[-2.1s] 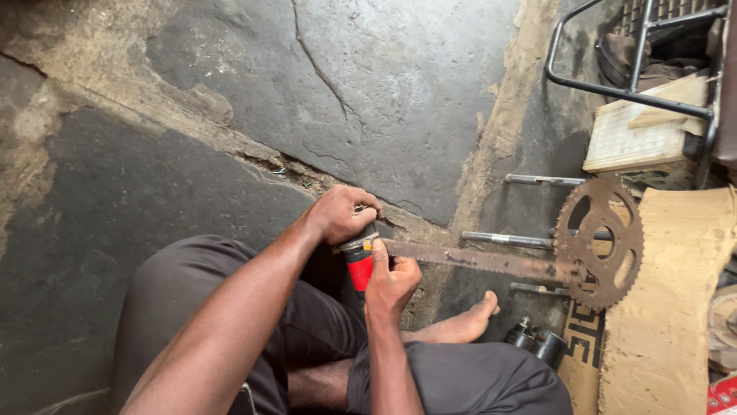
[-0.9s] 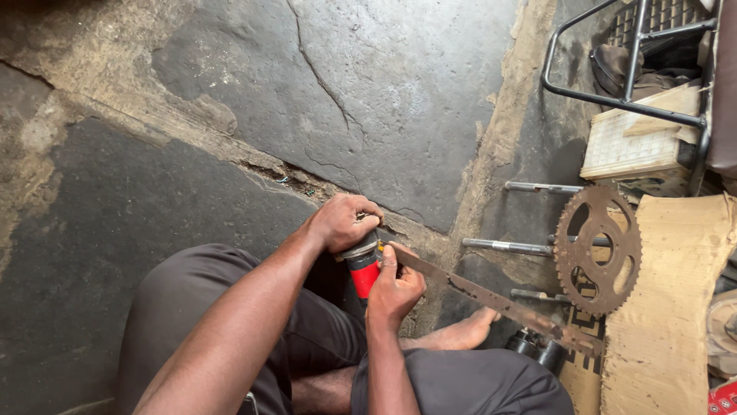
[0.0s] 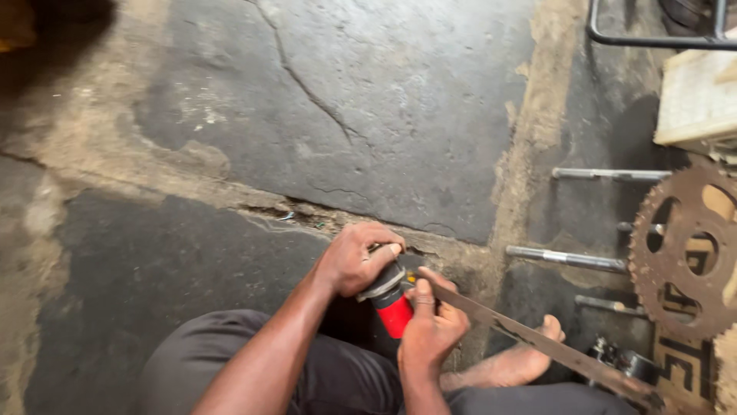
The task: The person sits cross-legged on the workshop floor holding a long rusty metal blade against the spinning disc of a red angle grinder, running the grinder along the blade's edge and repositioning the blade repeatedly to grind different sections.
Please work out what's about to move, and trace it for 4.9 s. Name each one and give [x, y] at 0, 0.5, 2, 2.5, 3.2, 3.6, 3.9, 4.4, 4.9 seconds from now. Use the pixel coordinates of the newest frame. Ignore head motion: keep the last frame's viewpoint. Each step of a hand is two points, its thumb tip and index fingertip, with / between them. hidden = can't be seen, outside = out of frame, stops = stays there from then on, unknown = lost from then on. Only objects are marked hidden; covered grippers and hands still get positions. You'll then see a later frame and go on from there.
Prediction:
long rusty hacksaw blade: [532, 338] [560, 327] [434, 355] [446, 353] [472, 355] [449, 350] [448, 308] [550, 339] [533, 338]
red and black cylindrical motor tool (grinder): [390, 300] [393, 291] [399, 275] [403, 277] stops
left hand: [394, 250]/[399, 245] [401, 241]/[403, 234] [408, 228]/[410, 221] [413, 230]/[416, 222] stops
right hand: [423, 281]/[423, 271] [420, 269]/[422, 266] [408, 273]/[411, 270] [413, 271]/[417, 269] [419, 268]/[423, 269] [415, 268]/[419, 267] [421, 266]/[424, 262] [433, 261]/[433, 261] [433, 261]/[433, 259]

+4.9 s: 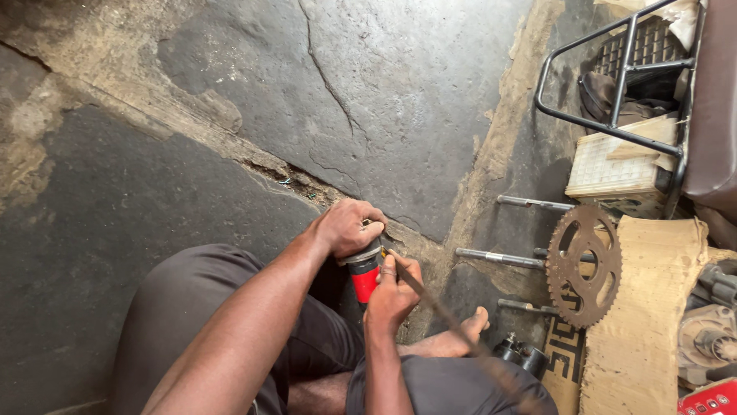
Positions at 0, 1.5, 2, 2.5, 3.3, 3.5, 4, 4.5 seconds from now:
long rusty hacksaw blade: [461, 331] [462, 309] [458, 303] [469, 325] [456, 222] [421, 200] [422, 197] [414, 196]
red and black cylindrical motor tool (grinder): [364, 267] [363, 238] [358, 250] [360, 270] [359, 272] [358, 273] [356, 274] [353, 278]
left hand: [383, 227]/[386, 221] [365, 208]/[365, 195] [352, 232]/[348, 210] [339, 307]/[338, 246] [340, 303]/[343, 244] [340, 307]/[343, 249] [339, 305]/[342, 253] [334, 308]/[344, 257]
right hand: [389, 257]/[390, 256] [395, 242]/[395, 237] [388, 244]/[388, 235] [396, 259]/[398, 250] [381, 258]/[401, 245] [374, 255]/[399, 230] [369, 255]/[388, 230] [366, 256]/[386, 229]

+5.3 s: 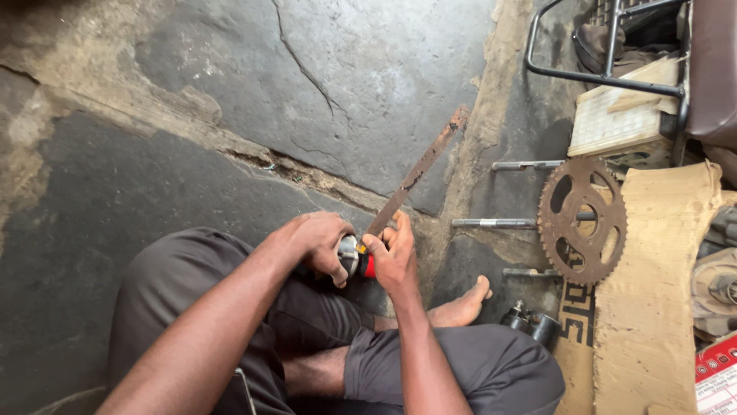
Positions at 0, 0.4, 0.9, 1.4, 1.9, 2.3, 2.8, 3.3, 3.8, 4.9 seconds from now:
long rusty hacksaw blade: [413, 178] [419, 181] [414, 182] [421, 182] [423, 181] [428, 179] [439, 188] [469, 217] [546, 307] [476, 214]
red and black cylindrical motor tool (grinder): [356, 259] [358, 262] [358, 260] [359, 259] [359, 257] [361, 257] [361, 255] [362, 240] [364, 243] [359, 257]
left hand: [335, 285]/[340, 254] [335, 286]/[343, 254] [334, 283]/[341, 255] [334, 281]/[345, 246] [334, 279]/[350, 239] [334, 277]/[346, 244] [335, 273]/[350, 240] [340, 263]/[359, 216] [340, 268]/[336, 233] [364, 234]/[372, 209]
right hand: [368, 239]/[384, 212] [369, 240]/[385, 213] [370, 239]/[386, 213] [371, 236]/[390, 212] [372, 234]/[392, 211] [374, 230]/[394, 211] [379, 227]/[398, 209] [399, 245]/[427, 226] [446, 321]/[477, 299] [391, 240]/[406, 234]

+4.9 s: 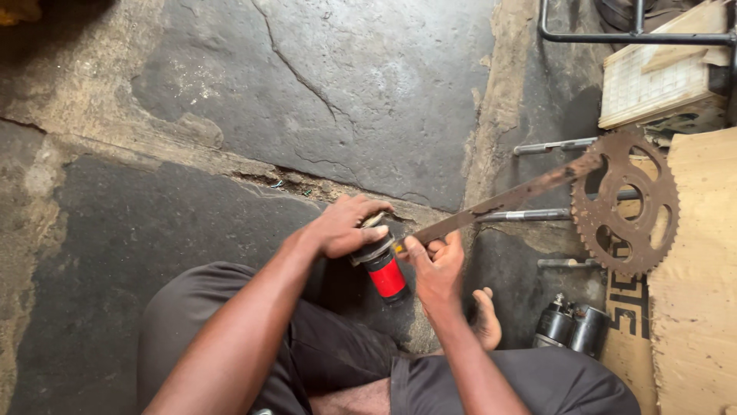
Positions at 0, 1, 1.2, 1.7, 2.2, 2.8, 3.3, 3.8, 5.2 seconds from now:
long rusty hacksaw blade: [500, 203] [535, 255] [538, 261] [560, 273] [517, 258] [514, 255] [519, 256] [515, 287] [528, 290]
left hand: [382, 236]/[388, 209] [388, 214]/[390, 212] [387, 212]/[390, 211] [386, 219]/[389, 216] [392, 219]/[390, 219] [390, 215]/[389, 212] [389, 213]/[388, 210] [391, 211]/[388, 208] [397, 211]/[395, 205]
right hand: [411, 240]/[427, 231] [405, 240]/[431, 250] [404, 245]/[426, 255] [432, 253]/[454, 245] [415, 250]/[420, 254] [410, 246]/[416, 250] [409, 245]/[415, 250] [409, 245]/[412, 252] [417, 244]/[421, 250]

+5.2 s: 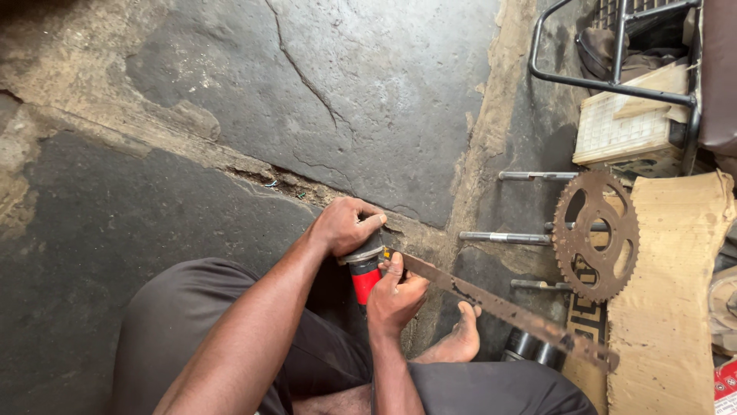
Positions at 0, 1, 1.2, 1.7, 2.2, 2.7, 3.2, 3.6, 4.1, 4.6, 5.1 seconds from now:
long rusty hacksaw blade: [497, 307] [461, 313] [405, 328] [418, 332] [412, 338] [402, 336] [414, 270] [491, 264] [474, 266] [475, 288] [466, 274]
red and black cylindrical motor tool (grinder): [364, 269] [366, 249] [365, 255] [372, 262] [373, 259] [373, 260] [376, 262] [369, 264] [358, 267] [354, 269] [352, 268]
left hand: [381, 221]/[379, 214] [380, 197]/[374, 197] [383, 201]/[375, 199] [386, 215]/[377, 209] [383, 209]/[375, 203] [385, 211]/[376, 205] [387, 213]/[377, 207] [385, 217]/[378, 210] [372, 222]/[370, 213] [366, 222]/[368, 216] [365, 223]/[368, 215]
right hand: [398, 254]/[400, 260] [387, 251]/[391, 243] [384, 256]/[386, 244] [391, 260]/[392, 247] [392, 260]/[390, 247] [392, 257]/[393, 247] [399, 254]/[402, 245] [401, 248]/[400, 249] [384, 253]/[381, 258] stops

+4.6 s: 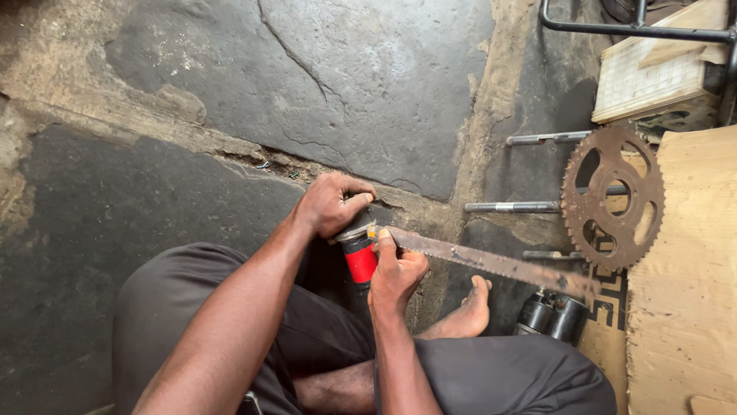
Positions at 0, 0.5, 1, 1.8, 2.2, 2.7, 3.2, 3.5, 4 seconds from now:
long rusty hacksaw blade: [484, 261] [475, 247] [471, 245] [477, 248] [481, 250] [476, 248] [474, 239] [477, 243] [490, 247]

